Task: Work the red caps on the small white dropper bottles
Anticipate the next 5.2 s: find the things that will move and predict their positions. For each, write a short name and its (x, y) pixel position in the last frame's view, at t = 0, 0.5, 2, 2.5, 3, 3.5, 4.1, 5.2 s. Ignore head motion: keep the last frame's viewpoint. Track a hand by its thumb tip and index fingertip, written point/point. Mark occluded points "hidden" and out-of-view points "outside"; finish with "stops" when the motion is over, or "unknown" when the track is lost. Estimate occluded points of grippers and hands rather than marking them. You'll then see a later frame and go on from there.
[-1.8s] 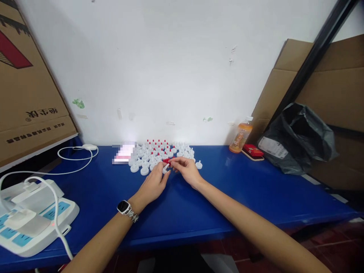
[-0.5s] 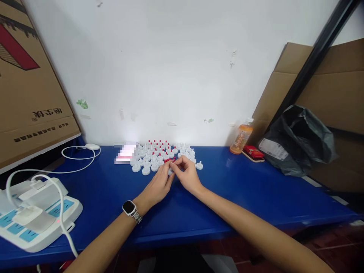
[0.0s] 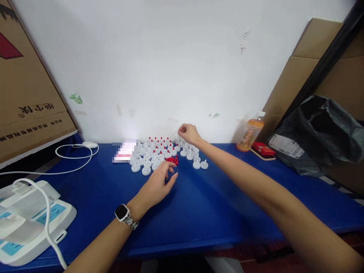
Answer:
white dropper nozzle: (181, 137) (174, 141) (173, 143) (173, 143) (173, 143) (173, 143) hidden hidden
white dropper nozzle: hidden hidden (169, 170) (169, 172) (169, 171) (169, 172) (170, 173) (175, 162)
small red cap: hidden hidden hidden hidden (178, 158) (185, 152) (174, 167) (178, 158)
left hand: (177, 174)/(177, 169) (176, 175)/(178, 173) (173, 173)/(175, 167) (174, 175)/(177, 169) (173, 174)/(177, 170) (173, 174)/(176, 167) (175, 176)/(175, 161) (177, 177)/(170, 155)
right hand: (181, 133)/(179, 134) (175, 140)/(173, 140) (180, 157)/(177, 158) (182, 158)/(178, 157) (180, 159)/(180, 158) (184, 152)/(185, 155) (175, 167)/(175, 168) (178, 158)/(181, 159)

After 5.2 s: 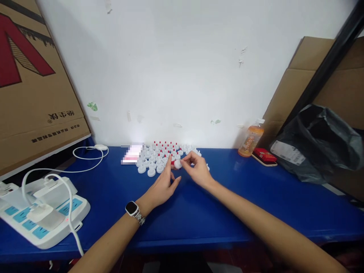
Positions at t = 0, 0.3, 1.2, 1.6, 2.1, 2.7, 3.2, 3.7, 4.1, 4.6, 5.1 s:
white dropper nozzle: (178, 164) (184, 157) hidden hidden hidden hidden hidden hidden hidden hidden hidden
white dropper nozzle: hidden hidden (177, 170) (172, 173) (172, 172) (176, 175) (177, 175) (180, 172) (184, 160) hidden hidden
left hand: (179, 178)/(173, 157) (181, 179)/(182, 169) (179, 175)/(178, 164) (177, 175)/(174, 176) (177, 174)/(173, 177) (179, 178)/(176, 181) (180, 178)/(179, 178) (183, 180)/(181, 170) (178, 179)/(173, 185) (165, 168)/(161, 169) (168, 169)/(167, 168)
right hand: (181, 160)/(183, 162) (186, 153)/(184, 153) (181, 166)/(179, 168) (182, 168)/(182, 167) (179, 164)/(181, 167) (179, 166)/(181, 168) (177, 166)/(182, 169) (182, 164)/(186, 167) (185, 156)/(185, 156) (166, 161)/(166, 161) (171, 162)/(170, 164)

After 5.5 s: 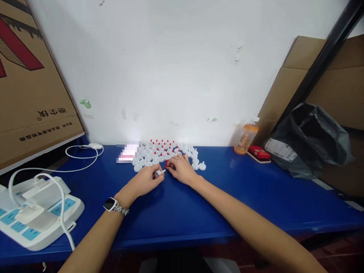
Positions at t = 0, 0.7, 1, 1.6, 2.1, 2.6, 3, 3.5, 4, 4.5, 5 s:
white dropper nozzle: (159, 173) (167, 169) (166, 168) (166, 166) (172, 166) (182, 161) hidden hidden hidden hidden hidden
white dropper nozzle: hidden hidden hidden hidden hidden (154, 167) (157, 168) (161, 168) (168, 167) (167, 173) (167, 174)
small red cap: (167, 168) (169, 162) (170, 164) (169, 162) (173, 160) hidden hidden hidden hidden hidden hidden
small red cap: hidden hidden hidden hidden hidden hidden hidden (167, 168) (172, 162) (168, 166) (169, 165)
left hand: (165, 174)/(162, 177) (170, 171)/(169, 173) (170, 170)/(170, 172) (170, 170)/(171, 164) (172, 172)/(167, 154) (158, 166)/(159, 164) (157, 168)/(156, 166) (162, 165)/(163, 165) (169, 167)/(172, 168) (174, 173)/(172, 163) (174, 173)/(172, 164)
right hand: (168, 168)/(168, 168) (169, 164)/(170, 163) (171, 162)/(172, 163) (168, 159)/(173, 163) (174, 160)/(178, 161) (185, 158)/(184, 157) (169, 167)/(168, 164) (167, 170)/(168, 170) (172, 161)/(174, 163) (168, 165)/(171, 168) (169, 163)/(172, 172)

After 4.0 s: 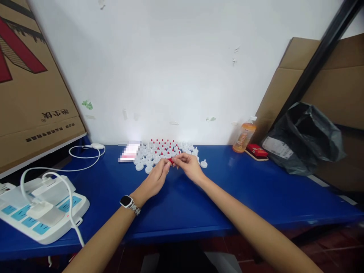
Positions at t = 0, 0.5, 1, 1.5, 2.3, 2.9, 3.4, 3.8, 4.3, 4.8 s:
white dropper nozzle: (169, 165) (168, 171) (168, 172) (166, 154) (161, 160) stops
white dropper nozzle: hidden hidden hidden hidden (161, 173) (161, 174) (162, 163) (168, 168) stops
small red cap: (172, 160) (169, 164) (169, 164) (167, 149) (161, 156) stops
left hand: (169, 165)/(172, 166) (174, 171)/(172, 161) (174, 170)/(173, 162) (154, 158)/(151, 155) (164, 173)/(163, 172) (167, 178)/(164, 171) (166, 164)/(165, 163) (172, 170)/(171, 169) (172, 170)/(172, 164) (174, 170)/(169, 155)
right hand: (172, 159)/(174, 161) (169, 163)/(172, 167) (169, 161)/(173, 170) (169, 151)/(170, 151) (170, 161)/(170, 159) (174, 166)/(174, 164) (174, 161)/(174, 162) (170, 161)/(172, 163) (169, 162)/(170, 162) (171, 162)/(176, 166)

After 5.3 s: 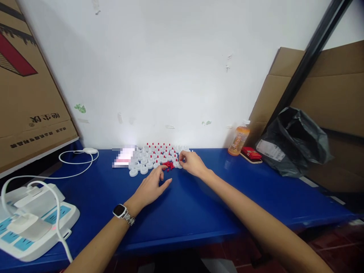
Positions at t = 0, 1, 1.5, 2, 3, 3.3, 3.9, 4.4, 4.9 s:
white dropper nozzle: (193, 167) (192, 167) (165, 177) (161, 178) (165, 179) (164, 178) (180, 170) (181, 167) (181, 167)
white dropper nozzle: hidden hidden hidden hidden hidden hidden hidden (186, 154) (166, 171)
small red cap: (172, 166) (179, 161) hidden hidden hidden hidden hidden hidden hidden
small red cap: hidden hidden hidden (171, 168) (167, 173) (172, 169) (179, 164) stops
left hand: (170, 179)/(168, 169) (171, 180)/(171, 176) (169, 177)/(169, 182) (165, 179)/(165, 181) (171, 181)/(170, 179) (167, 182)/(169, 167) (172, 182)/(170, 176) (172, 181)/(171, 178) (171, 175)/(170, 166)
right hand: (182, 162)/(180, 161) (192, 168)/(189, 166) (173, 174)/(168, 172) (171, 170)/(173, 170) (165, 172)/(169, 174) (164, 178)/(165, 182) (181, 167)/(180, 168) (186, 153)/(185, 153) (172, 164)/(168, 166)

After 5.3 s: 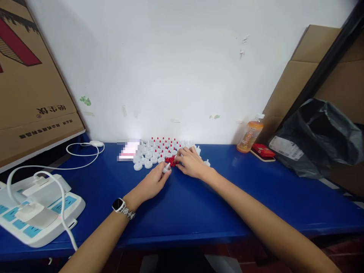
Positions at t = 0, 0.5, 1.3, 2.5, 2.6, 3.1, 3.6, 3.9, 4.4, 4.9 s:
white dropper nozzle: (167, 168) (167, 168) (169, 167) (156, 166) (156, 165) hidden hidden hidden hidden hidden
white dropper nozzle: hidden hidden hidden (147, 164) (146, 163) (157, 166) (156, 169) (157, 169) (162, 174) (162, 174)
small red cap: (175, 163) (173, 160) (169, 161) (157, 161) (157, 159) hidden hidden hidden hidden hidden
left hand: (171, 170)/(169, 173) (171, 170)/(170, 173) (173, 170)/(174, 165) (147, 162)/(149, 161) (149, 161)/(150, 162) (156, 159)/(159, 164) (162, 172)/(162, 164) (164, 172)/(164, 163) (165, 179)/(169, 167) (167, 177)/(168, 161)
right hand: (177, 164)/(176, 163) (175, 160)/(175, 162) (170, 160)/(172, 163) (158, 163)/(155, 164) (159, 162)/(156, 160) (167, 168)/(167, 167) (165, 168)/(166, 167) (166, 167)/(168, 167) (162, 165)/(165, 168) (161, 164)/(168, 169)

